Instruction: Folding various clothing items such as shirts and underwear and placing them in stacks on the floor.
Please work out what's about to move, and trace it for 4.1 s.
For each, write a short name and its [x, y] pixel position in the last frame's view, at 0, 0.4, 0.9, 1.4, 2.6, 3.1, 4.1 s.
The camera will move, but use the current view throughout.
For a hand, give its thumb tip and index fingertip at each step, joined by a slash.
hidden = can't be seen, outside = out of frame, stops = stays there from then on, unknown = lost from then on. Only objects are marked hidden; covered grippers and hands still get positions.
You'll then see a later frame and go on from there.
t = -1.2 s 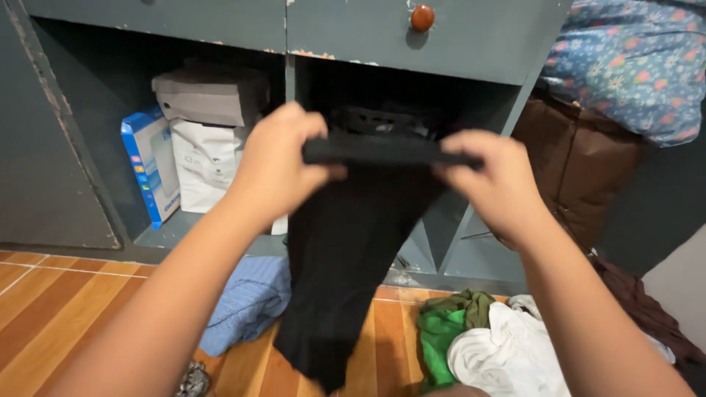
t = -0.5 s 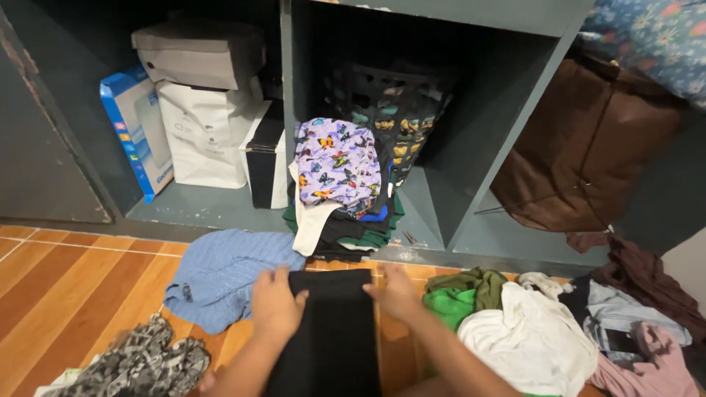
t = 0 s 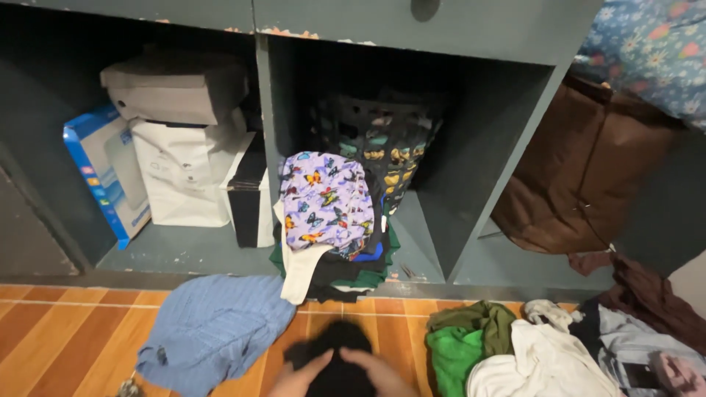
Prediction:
black garment: [334, 358] [346, 205] [308, 205] [331, 203] stops
small light grey garment: [548, 314] [548, 314] [548, 314] [564, 322] [365, 376] [349, 370] [407, 372]
left hand: [325, 363]/[326, 348] [348, 156]/[317, 164] [384, 201]/[374, 174] [522, 359]/[526, 337] [275, 359]/[268, 354] [331, 371]/[331, 361] [207, 340]/[221, 328]
right hand: [346, 351]/[336, 357] [369, 150]/[371, 152] [452, 237]/[455, 247] [545, 344]/[558, 329] [393, 339]/[384, 343] [356, 350]/[341, 354] [409, 337]/[397, 342]

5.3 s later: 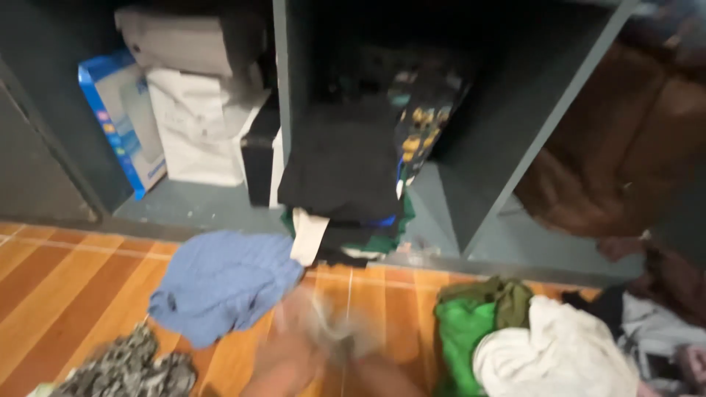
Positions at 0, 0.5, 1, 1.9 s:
small light grey garment: [336, 333] [307, 376] [342, 333] [333, 326]
left hand: [326, 348]/[312, 325] [330, 324]/[336, 325] [333, 322]/[341, 310] [313, 288]/[319, 283]

